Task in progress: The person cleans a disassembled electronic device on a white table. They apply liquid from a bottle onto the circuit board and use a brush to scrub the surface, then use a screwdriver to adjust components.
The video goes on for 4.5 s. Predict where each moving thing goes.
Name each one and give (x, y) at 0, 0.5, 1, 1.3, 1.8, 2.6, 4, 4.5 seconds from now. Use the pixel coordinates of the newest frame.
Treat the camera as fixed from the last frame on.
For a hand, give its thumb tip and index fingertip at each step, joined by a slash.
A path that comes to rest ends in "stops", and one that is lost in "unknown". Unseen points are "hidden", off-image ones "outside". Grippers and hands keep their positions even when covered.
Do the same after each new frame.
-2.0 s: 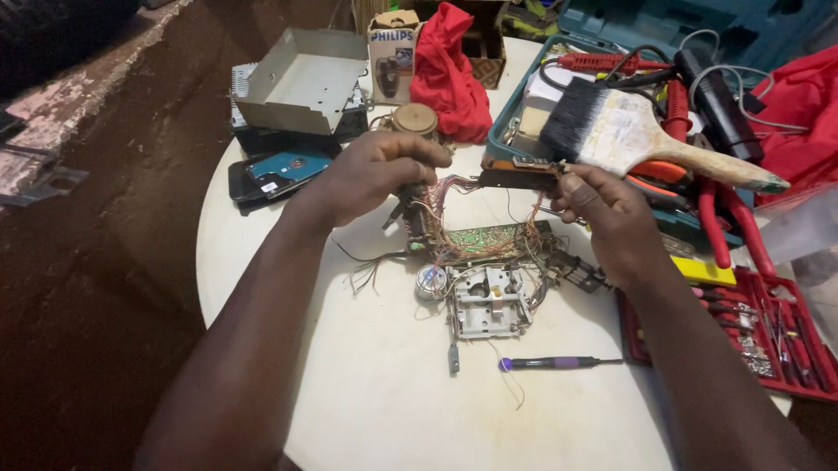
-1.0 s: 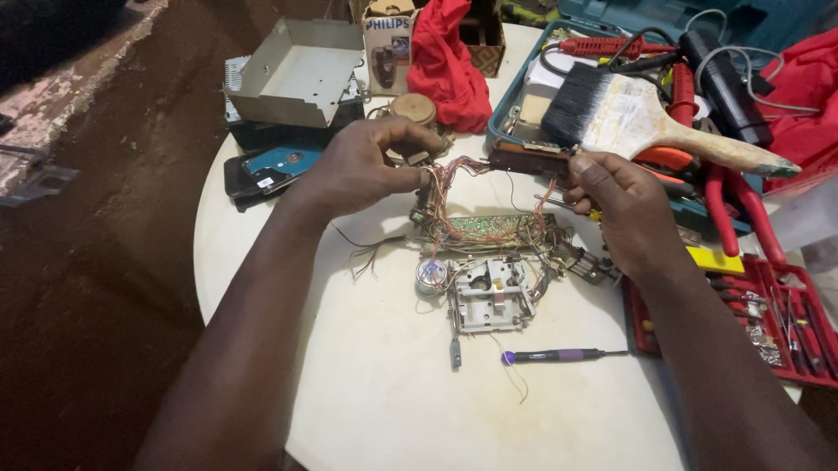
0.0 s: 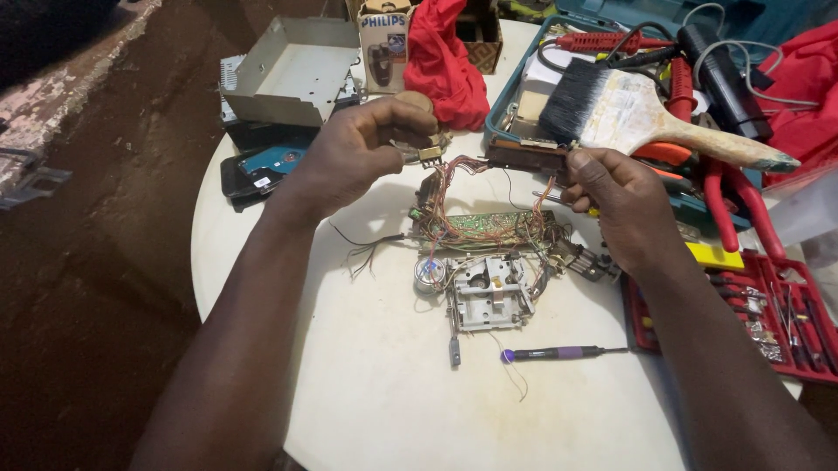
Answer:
green circuit board with attached wires and controls: (484, 226) (485, 228) (485, 230) (483, 228) (468, 222) (458, 222) (479, 221) (490, 224)
left hand: (397, 160)/(435, 120) (418, 191)/(448, 148) (437, 191)/(440, 164) (426, 178)/(434, 158) (429, 169)/(420, 140) (427, 161)/(446, 122) (449, 230)/(448, 209) (455, 221)/(453, 201)
right hand: (577, 156)/(567, 160) (576, 160)/(564, 161) (565, 164)/(558, 165) (557, 168)/(553, 164) (499, 229)/(492, 211) (461, 209)/(480, 192) (490, 191)/(493, 172) (542, 190)/(531, 177)

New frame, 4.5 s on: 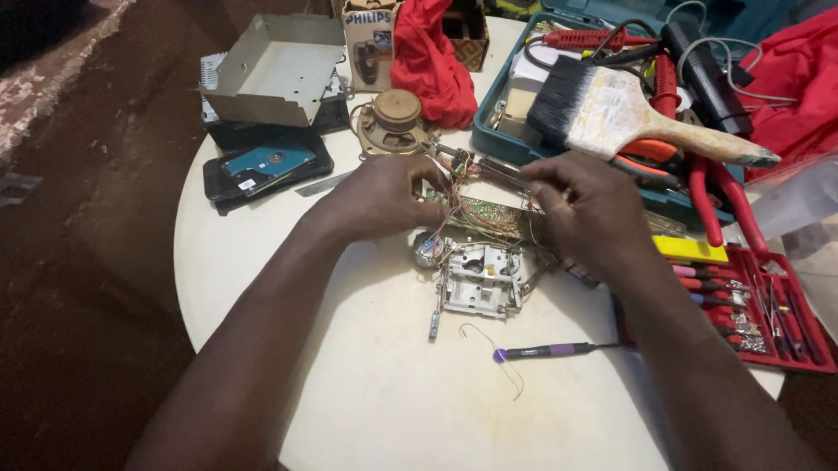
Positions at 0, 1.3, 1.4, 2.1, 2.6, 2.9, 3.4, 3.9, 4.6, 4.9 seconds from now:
green circuit board with attached wires and controls: (484, 217) (462, 234) (458, 238) (474, 228) (461, 235) (466, 235) (470, 234) (475, 237) (501, 226) (495, 224)
metal cassette mechanism with motor: (481, 279) (481, 279) (481, 279) (479, 288) (452, 207) (447, 179) (438, 161) (418, 161) stops
left hand: (449, 215)/(446, 195) (441, 233)/(427, 234) (435, 239)/(424, 240) (434, 256)/(402, 248) (411, 260)/(397, 243) (428, 264)/(399, 253) (416, 256)/(391, 252) (437, 263)/(406, 269) (478, 255)/(462, 244) (486, 250)/(459, 247)
right hand: (535, 183)/(524, 169) (474, 231)/(473, 226) (470, 233)/(471, 222) (460, 315)/(498, 264) (472, 199)/(481, 184) (435, 167)/(447, 166) (364, 77)/(418, 101) (488, 177)/(482, 161) (523, 250)/(519, 244) (518, 210)/(524, 202)

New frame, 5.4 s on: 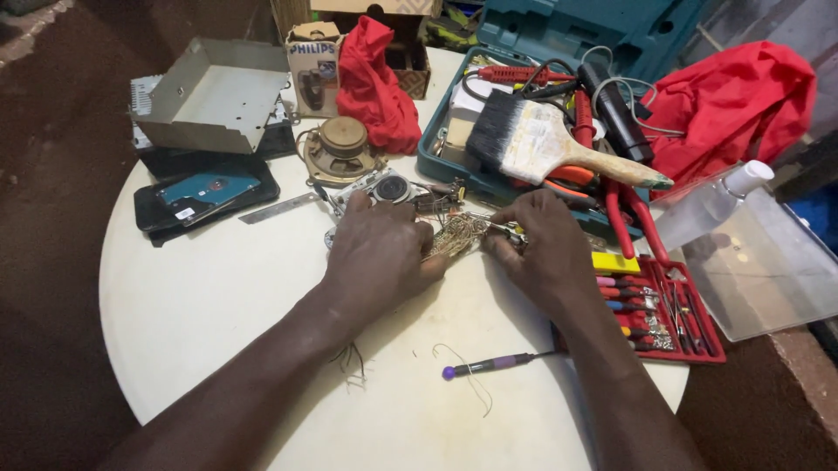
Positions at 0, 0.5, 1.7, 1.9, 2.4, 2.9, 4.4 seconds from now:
green circuit board with attached wires and controls: (456, 237) (443, 223) (439, 243) (439, 245) (434, 251) (433, 252) (403, 276)
left hand: (448, 257)/(421, 256) (430, 254)/(409, 248) (422, 241)/(424, 242) (423, 242)/(425, 240) (416, 234)/(429, 229) (416, 222)/(442, 206) (398, 308)/(374, 282)
right hand: (494, 242)/(495, 219) (467, 229)/(462, 203) (470, 254)/(456, 232) (477, 256)/(459, 239) (460, 256)/(454, 233) (457, 257)/(454, 232) (412, 264)/(413, 257)

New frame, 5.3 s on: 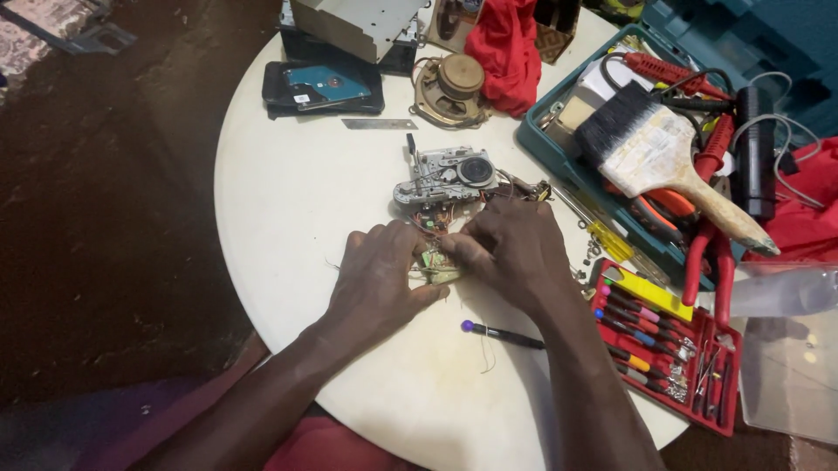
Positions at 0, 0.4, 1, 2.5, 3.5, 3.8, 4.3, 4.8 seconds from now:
green circuit board with attached wires and controls: (439, 264) (447, 264) (451, 260) (482, 251) (481, 249) (477, 248) (481, 251) (489, 249)
clear plastic bottle with white cap: (788, 292) (788, 292) (788, 292) (788, 292) (788, 292) (788, 292) (788, 292) outside
left hand: (439, 291)/(421, 261) (436, 291)/(420, 261) (434, 289)/(417, 261) (444, 291)/(418, 255) (438, 286)/(424, 250) (440, 286)/(425, 250) (443, 291)/(420, 255) (460, 290)/(435, 253)
right hand: (447, 241)/(461, 242) (468, 255)/(469, 232) (480, 241)/(486, 224) (579, 313)/(574, 317) (524, 232)/(527, 219) (515, 221)/(521, 212) (791, 308)/outside outside

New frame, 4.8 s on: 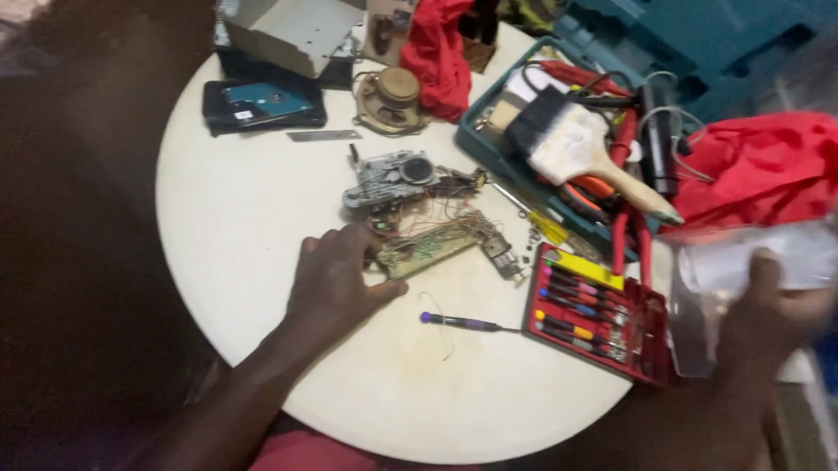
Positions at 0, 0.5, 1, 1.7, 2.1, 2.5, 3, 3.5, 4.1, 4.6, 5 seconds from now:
clear plastic bottle with white cap: (759, 262) (523, 326) (457, 366) (526, 325) (525, 319) (524, 318) (529, 317) (496, 336) (480, 344) (505, 327) (537, 316)
left hand: (405, 288)/(378, 256) (402, 287)/(373, 259) (423, 308)/(430, 280) (411, 311)/(394, 241) (406, 300)/(392, 243) (409, 304)/(392, 242) (406, 301)/(389, 240) (404, 300)/(387, 236) (409, 297)/(388, 234) (403, 300)/(387, 236) (403, 300)/(387, 235)
right hand: (764, 255)/(807, 244) (554, 299)/(508, 295) (456, 358)/(442, 332) (531, 292)/(507, 315) (526, 289)/(504, 299) (526, 288)/(511, 314) (531, 283)/(516, 303) (496, 310)/(480, 309) (481, 315)/(463, 327) (507, 299)/(501, 320) (540, 284)/(523, 304)

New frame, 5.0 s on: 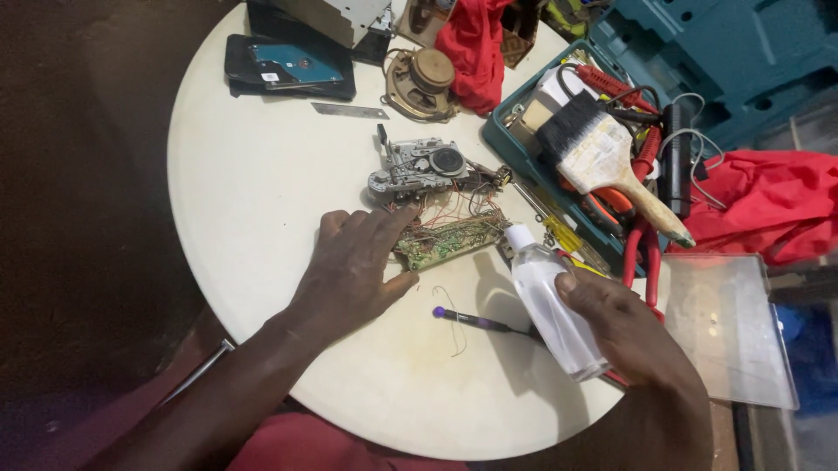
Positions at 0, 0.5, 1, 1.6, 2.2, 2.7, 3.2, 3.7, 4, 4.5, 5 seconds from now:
clear plastic bottle with white cap: (555, 306) (541, 306) (553, 296) (496, 103) stops
wide paintbrush with wooden handle: (604, 157) (604, 157) (604, 157) (604, 157) (604, 157) (619, 157) (602, 184) (538, 278) (535, 260) (476, 260) (502, 258)
left hand: (417, 278)/(413, 210) (411, 280)/(414, 211) (414, 284)/(415, 213) (418, 271)/(413, 202) (421, 280)/(420, 212) (421, 275)/(414, 208) (419, 278)/(418, 206) (415, 276)/(417, 203) (410, 274)/(415, 199) (413, 273)/(409, 193) (414, 279)/(406, 184)
right hand: (560, 276)/(537, 294) (558, 279)/(537, 286) (565, 281)/(559, 282) (479, 109)/(513, 91) (610, 189)/(586, 200) (616, 177)/(594, 186) (630, 225)/(625, 225) (512, 296)/(520, 276) (528, 280)/(532, 249) (465, 276)/(453, 265) (492, 283)/(516, 285)

